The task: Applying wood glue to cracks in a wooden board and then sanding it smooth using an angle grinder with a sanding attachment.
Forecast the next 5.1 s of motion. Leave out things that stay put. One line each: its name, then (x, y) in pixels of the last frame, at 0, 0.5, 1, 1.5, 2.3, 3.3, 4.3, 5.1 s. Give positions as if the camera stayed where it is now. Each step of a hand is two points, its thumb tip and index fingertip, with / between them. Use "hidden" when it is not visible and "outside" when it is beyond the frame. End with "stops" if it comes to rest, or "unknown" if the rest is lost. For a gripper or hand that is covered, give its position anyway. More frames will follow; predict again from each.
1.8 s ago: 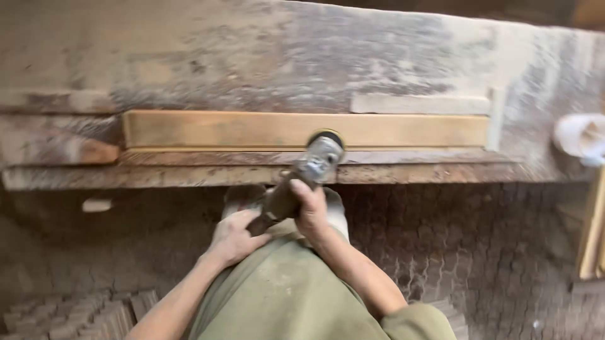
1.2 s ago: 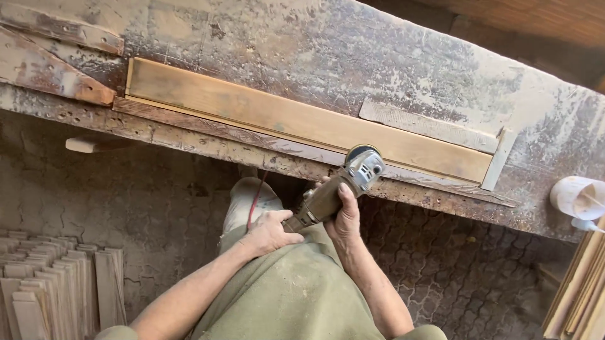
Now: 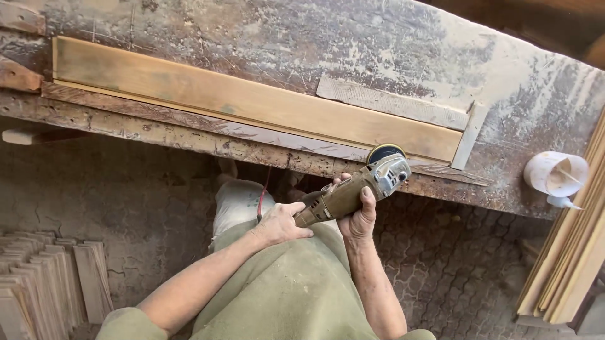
angle grinder with sanding disc: (359, 189) (371, 180) (276, 145) (36, 99) (80, 96) (185, 122) (140, 137) (302, 154)
left hand: (315, 234)/(299, 222) (361, 199)/(345, 191) (269, 156)/(265, 163) (26, 113)/(56, 120) (67, 102)/(99, 119) (171, 141)/(177, 151) (133, 158)/(142, 164) (289, 168)/(289, 160)
right hand: (362, 191)/(351, 176) (381, 180)/(363, 164) (276, 148)/(263, 143) (18, 105)/(36, 99) (62, 103)/(68, 97) (173, 129)/(166, 133) (125, 149)/(136, 136) (304, 158)/(293, 158)

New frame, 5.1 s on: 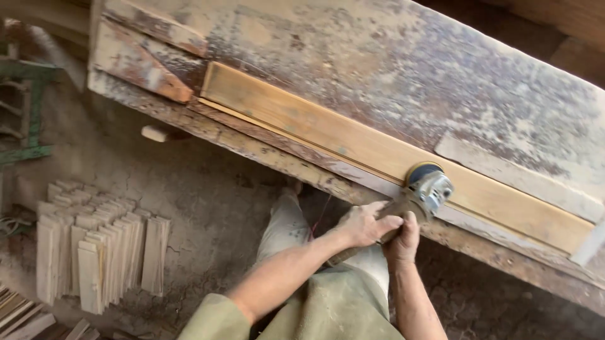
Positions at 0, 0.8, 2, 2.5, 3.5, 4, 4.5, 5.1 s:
angle grinder with sanding disc: (408, 208) (222, 128) (436, 213) (337, 187) (449, 230) (322, 183) (324, 184) (346, 201)
left hand: (399, 222)/(391, 209) (209, 145)/(227, 144) (431, 235)/(420, 220) (322, 204)/(323, 203) (451, 252)/(433, 243) (322, 201)/(318, 198) (319, 205)/(316, 203) (342, 223)/(337, 219)
right hand: (407, 210)/(394, 207) (216, 135)/(220, 135) (418, 224)/(417, 214) (342, 201)/(341, 192) (445, 236)/(439, 226) (316, 191)/(321, 178) (314, 192)/(317, 184) (335, 209)/(341, 197)

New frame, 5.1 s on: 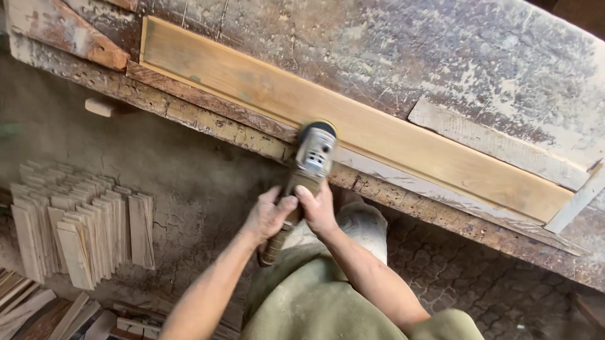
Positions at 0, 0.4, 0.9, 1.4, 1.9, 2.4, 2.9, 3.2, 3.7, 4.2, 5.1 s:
angle grinder with sanding disc: (307, 177) (400, 201) (163, 114) (218, 139) (198, 129) (173, 125) (443, 216) (521, 242) (333, 283) outside outside
grooved wooden board with grey patches: (354, 127) (354, 127) (354, 127) (354, 127) (354, 127) (354, 127) (354, 127) (354, 127) (333, 115) (406, 118) (371, 236)
left hand: (301, 202)/(300, 196) (387, 221)/(375, 209) (159, 140)/(173, 135) (205, 163)/(210, 162) (178, 151)/(185, 153) (165, 147)/(176, 153) (432, 247)/(419, 229) (500, 273)/(486, 242) (359, 308)/(334, 287) outside outside
right hand: (295, 186)/(302, 173) (395, 205)/(383, 204) (143, 128)/(164, 117) (196, 146)/(201, 142) (175, 139)/(185, 127) (154, 136)/(174, 122) (432, 224)/(427, 215) (484, 265)/(493, 241) (408, 151)/(415, 120) (483, 172)/(502, 165) (448, 334)/(438, 320)

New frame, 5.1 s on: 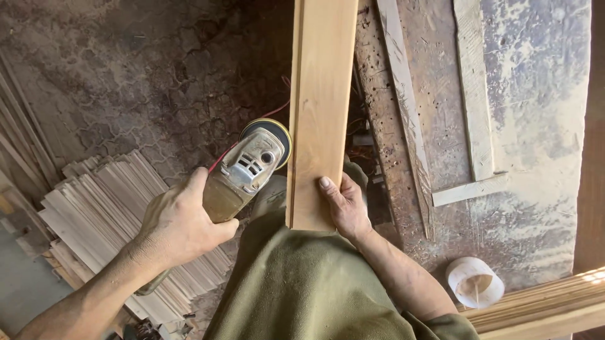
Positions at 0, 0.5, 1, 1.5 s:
angle grinder with sanding disc: (232, 189) (232, 209) (233, 212) (234, 200)
grooved wooden board with grey patches: (324, 76) (316, 86) (318, 92) (315, 91)
left hand: (226, 221)/(212, 187) (221, 243)/(209, 210) (225, 245)/(210, 218) (227, 237)/(213, 210)

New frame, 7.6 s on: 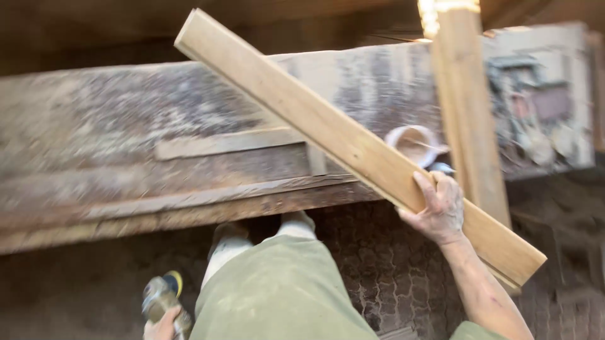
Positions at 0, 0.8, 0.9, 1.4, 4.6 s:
angle grinder with sanding disc: (164, 304) outside outside outside hidden
grooved golden wooden board: (357, 153) (193, 175) (192, 175) (161, 181) (174, 181)
left hand: (174, 310)/(168, 315) outside outside outside outside
right hand: (401, 205)/(416, 173) (239, 193)/(223, 161) (237, 192)/(223, 163) (207, 190)/(193, 164) (242, 278)/(250, 278)

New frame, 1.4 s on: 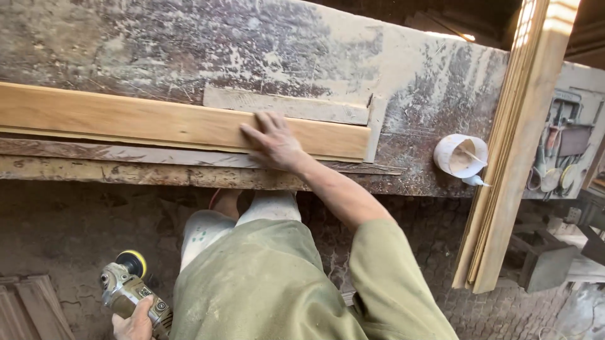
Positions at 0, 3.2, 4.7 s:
grooved golden wooden board: (175, 125) (190, 128) (190, 128)
left hand: (144, 300)/(131, 306) outside (332, 197)/(319, 194)
right hand: (249, 155)/(240, 124) (256, 244)/(261, 244) (466, 183)/(476, 180)

